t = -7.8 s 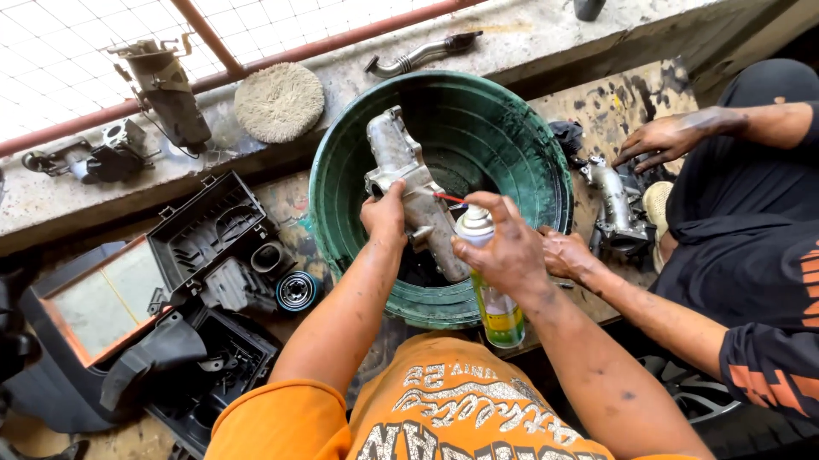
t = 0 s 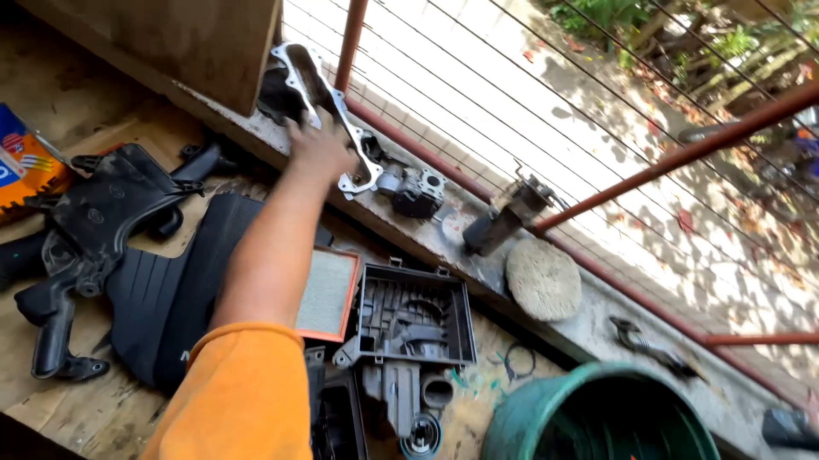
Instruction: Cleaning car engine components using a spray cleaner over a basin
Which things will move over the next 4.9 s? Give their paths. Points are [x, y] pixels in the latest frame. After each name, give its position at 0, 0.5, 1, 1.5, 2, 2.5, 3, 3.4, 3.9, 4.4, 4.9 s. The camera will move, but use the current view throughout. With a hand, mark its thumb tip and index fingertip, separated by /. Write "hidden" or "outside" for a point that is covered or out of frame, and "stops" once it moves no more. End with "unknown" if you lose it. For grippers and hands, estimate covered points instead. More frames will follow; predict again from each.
long aluminium intake manifold: [326, 118] [310, 148] stops
branched metal intake pipe with flanges: hidden outside outside outside outside outside outside outside outside outside [530, 436]
left hand: [348, 142]/[336, 123] [464, 345]/[455, 305] outside outside [661, 406]/[639, 383] [607, 340]/[599, 322] [701, 425]/[709, 400] outside outside outside outside
right hand: outside/[681, 428] outside outside outside outside outside outside outside outside outside outside

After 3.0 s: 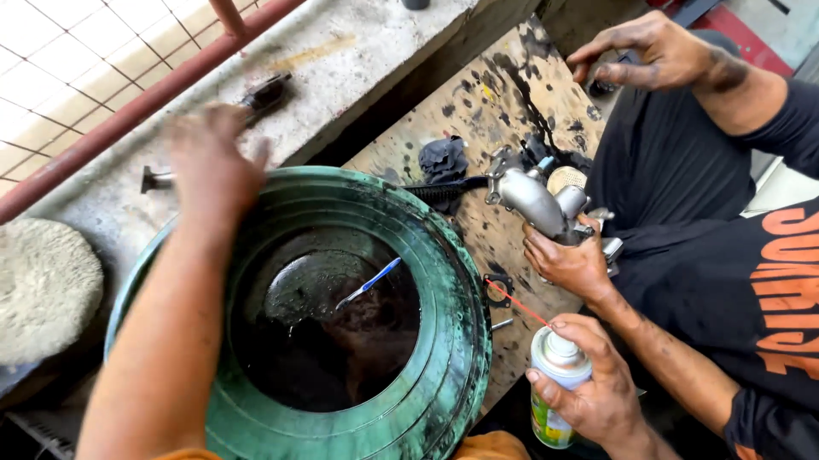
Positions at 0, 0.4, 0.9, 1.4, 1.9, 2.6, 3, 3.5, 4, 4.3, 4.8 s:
aerosol spray can with red straw: [557, 387] outside outside outside outside outside outside outside outside outside outside
branched metal intake pipe with flanges: [544, 207] [544, 207] [427, 246] [353, 265] [288, 312] [314, 322] [322, 317] [268, 289] [270, 298] [268, 299] [282, 301]
left hand: [275, 148]/[248, 114] [483, 303]/[522, 243] [439, 337]/[413, 312] [400, 406]/[317, 369] [321, 381]/[265, 373] [320, 371]/[299, 370] [312, 374]/[315, 365] [241, 372]/[277, 354] [238, 386]/[275, 371] [231, 381]/[263, 368] [242, 393]/[278, 373]
right hand: [534, 380]/[558, 333] [553, 451]/[581, 409] outside outside outside outside/[397, 434] outside/[399, 434] outside outside outside outside

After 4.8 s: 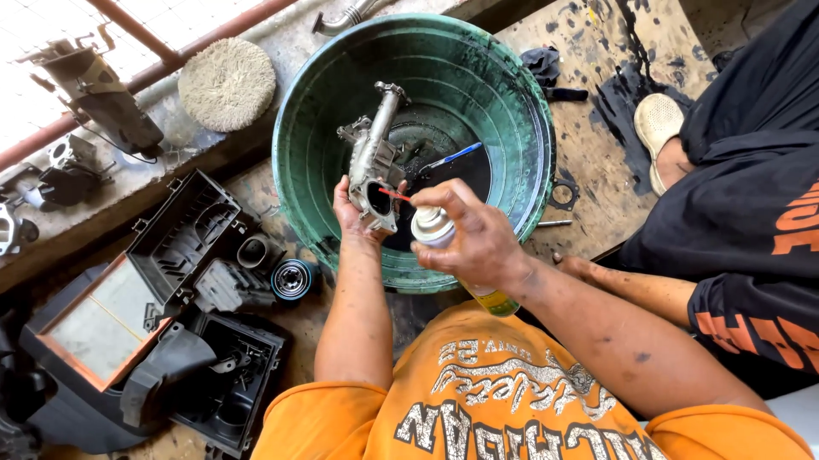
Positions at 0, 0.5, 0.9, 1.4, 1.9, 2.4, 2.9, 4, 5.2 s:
aerosol spray can with red straw: [463, 256] [475, 274] [470, 265] [476, 261] [472, 205] [456, 207] [454, 199] [487, 266] [496, 278]
branched metal intake pipe with flanges: [375, 160] [361, 152] [364, 155] [365, 156] [378, 172] [403, 178] [395, 173] [387, 131] [393, 154]
left hand: [346, 175]/[371, 175] [332, 177]/[367, 176] [338, 177]/[365, 172] [339, 185]/[367, 163] [347, 203]/[390, 181] [388, 204]/[408, 196] [402, 201]/[402, 193] [401, 152]/[405, 152] [405, 173]/[409, 175]
right hand: [416, 251]/[415, 200] [435, 273]/[431, 226] [425, 268]/[418, 221] [430, 255]/[420, 201] [459, 162]/[450, 112] [443, 152]/[433, 124] [423, 163]/[424, 105] [428, 247]/[427, 198] [435, 259]/[438, 213]

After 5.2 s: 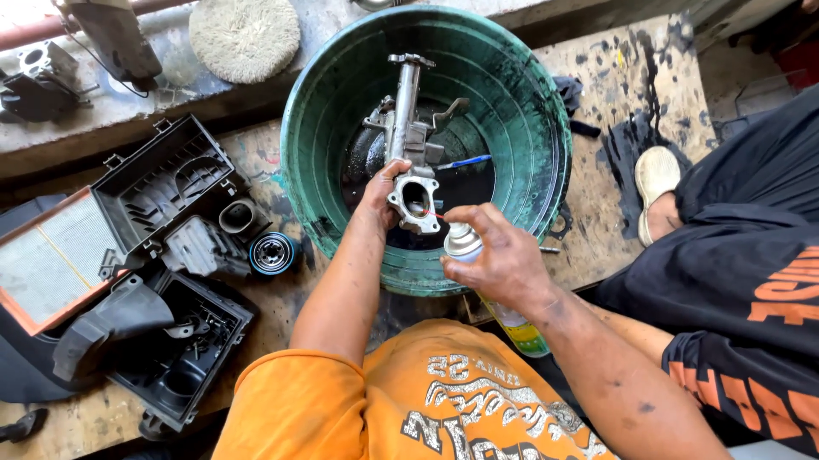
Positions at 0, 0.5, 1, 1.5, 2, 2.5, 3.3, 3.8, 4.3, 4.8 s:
aerosol spray can with red straw: [495, 291] [490, 293] [493, 295] [483, 294] [482, 282] [490, 288] [474, 286] [487, 297] [477, 298] [484, 296]
branched metal intake pipe with flanges: [406, 143] [405, 147] [394, 146] [402, 152] [404, 153] [402, 159] [404, 160] [406, 163] [408, 167] [412, 168]
left hand: [413, 165]/[417, 168] [406, 171]/[403, 171] [398, 174]/[397, 173] [399, 181]/[404, 180] [409, 179]/[419, 184] [407, 177]/[403, 183] [397, 184]/[412, 191] [399, 190]/[413, 199] [399, 197]/[411, 204] [409, 198]/[412, 199]
right hand: [437, 260]/[449, 214] [437, 265]/[446, 224] [438, 277]/[450, 231] [426, 277]/[440, 227] [432, 269]/[441, 228] [443, 272]/[455, 231] [426, 284]/[433, 235] [443, 293]/[449, 245] [433, 289]/[442, 247] [438, 284]/[446, 243]

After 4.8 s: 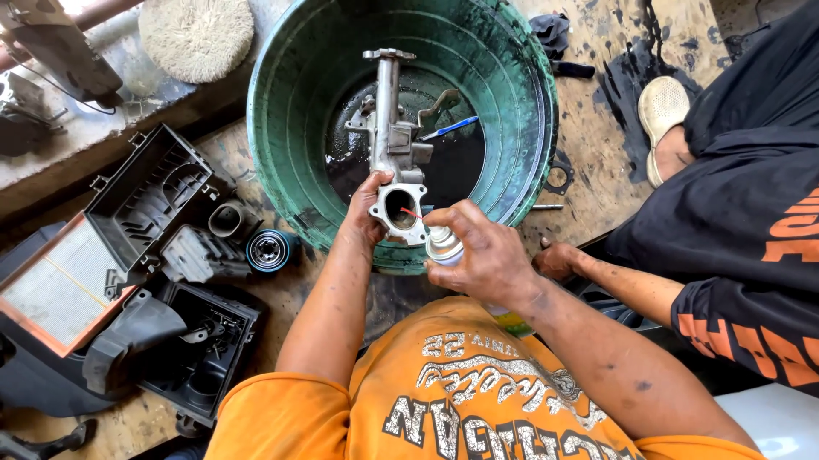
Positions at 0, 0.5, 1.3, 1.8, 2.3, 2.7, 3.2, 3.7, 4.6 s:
aerosol spray can with red straw: [471, 271] [481, 277] [513, 292] [504, 286] [509, 262] [559, 256] [504, 265] [466, 264] [448, 286]
branched metal intake pipe with flanges: [392, 146] [388, 144] [384, 147] [384, 151] [388, 155] [384, 153] [381, 131] [364, 102] [365, 117]
left hand: [393, 178]/[397, 177] [386, 176]/[383, 174] [392, 190]/[392, 184] [400, 190]/[397, 186] [399, 195]/[407, 185] [388, 184]/[405, 180] [359, 143]/[388, 148] [344, 106]/[379, 111] [389, 117]/[385, 129]
right hand: [423, 265]/[425, 222] [438, 275]/[437, 230] [481, 291]/[485, 244] [473, 294]/[473, 248] [482, 273]/[495, 228] [528, 270]/[536, 218] [459, 232]/[473, 186] [417, 223]/[434, 172] [399, 249]/[406, 209]

